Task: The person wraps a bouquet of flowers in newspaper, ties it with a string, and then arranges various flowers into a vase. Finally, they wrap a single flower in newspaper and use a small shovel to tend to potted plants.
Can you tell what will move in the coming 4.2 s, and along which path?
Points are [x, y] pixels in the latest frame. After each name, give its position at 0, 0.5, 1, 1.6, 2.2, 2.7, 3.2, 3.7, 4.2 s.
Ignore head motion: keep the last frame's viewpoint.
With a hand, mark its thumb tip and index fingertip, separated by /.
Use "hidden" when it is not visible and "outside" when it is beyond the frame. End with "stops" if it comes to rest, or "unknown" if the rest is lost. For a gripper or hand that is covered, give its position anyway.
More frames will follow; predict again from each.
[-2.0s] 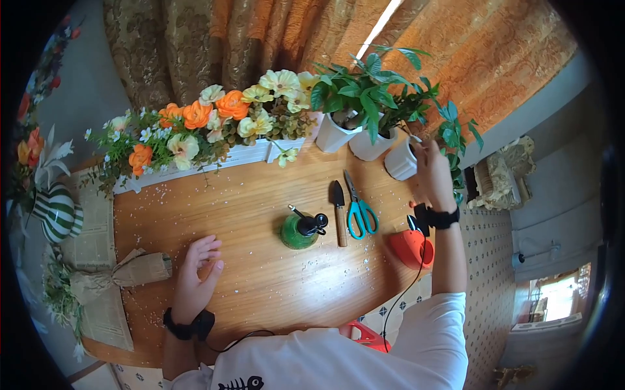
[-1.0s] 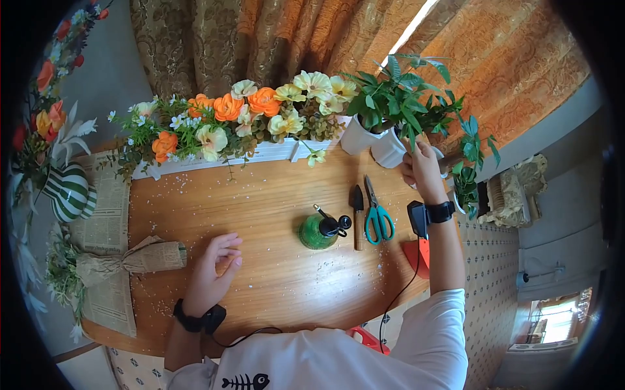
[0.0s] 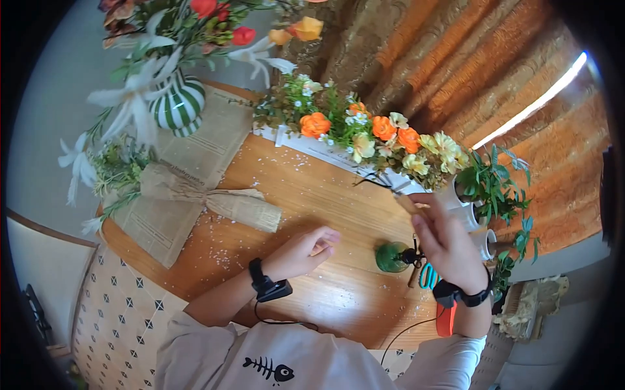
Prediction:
small hand rake with wooden handle: [394, 193] [278, 127] hidden hidden hidden [438, 272] [449, 260] stops
left hand: [333, 251]/[337, 237] [326, 241]/[331, 236] [322, 235]/[330, 227] [322, 233]/[330, 225] [322, 232]/[323, 218] [321, 228]/[325, 217] [338, 234]/[341, 224] [333, 231]/[335, 219] [327, 235]/[328, 222]
right hand: [416, 221]/[415, 202] [285, 147]/[289, 133] [281, 106]/[287, 108] [282, 111]/[287, 107] [292, 118]/[295, 107] [432, 292]/[445, 277] [447, 272]/[451, 271] [446, 276]/[451, 272] [428, 276]/[440, 278]

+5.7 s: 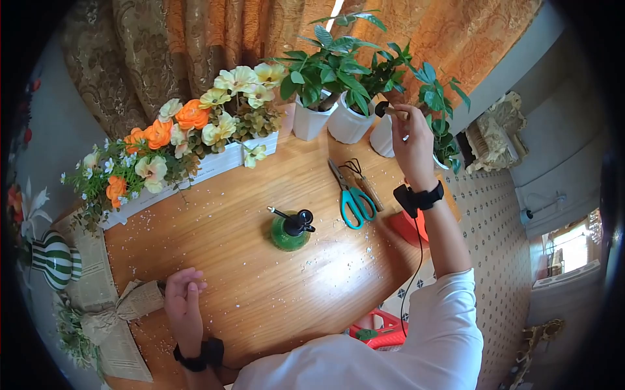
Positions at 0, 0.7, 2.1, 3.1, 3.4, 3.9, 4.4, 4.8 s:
small black shovel with wooden handle: [393, 111] [385, 107] [388, 98] [415, 115] [414, 117] [422, 130] [425, 131] [415, 119]
right hand: [394, 118]/[397, 109] [389, 112]/[392, 104] [392, 92]/[404, 90] [412, 113]/[422, 112] [416, 113]/[425, 112] [438, 130]/[430, 131] [429, 137]/[431, 137] [416, 120]/[421, 123]

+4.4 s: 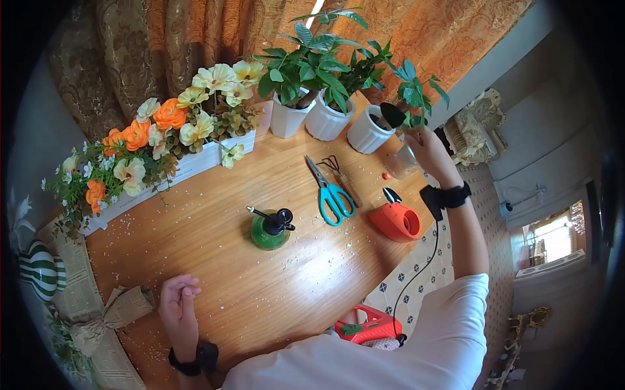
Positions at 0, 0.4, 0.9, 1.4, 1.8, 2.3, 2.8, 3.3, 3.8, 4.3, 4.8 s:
small black shovel with wooden handle: [403, 128] [392, 116] [386, 116] [386, 117] [387, 118] [421, 141] [437, 160] [436, 156] [436, 153] [440, 155] [346, 105]
right hand: [408, 133]/[409, 134] [394, 117]/[399, 120] [391, 116]/[395, 119] [386, 119]/[397, 125] [395, 124]/[395, 128] [429, 152]/[431, 141] [447, 166]/[445, 163] [447, 158]/[442, 156] [448, 160]/[444, 159] [449, 161]/[447, 156] [341, 111]/[345, 108]

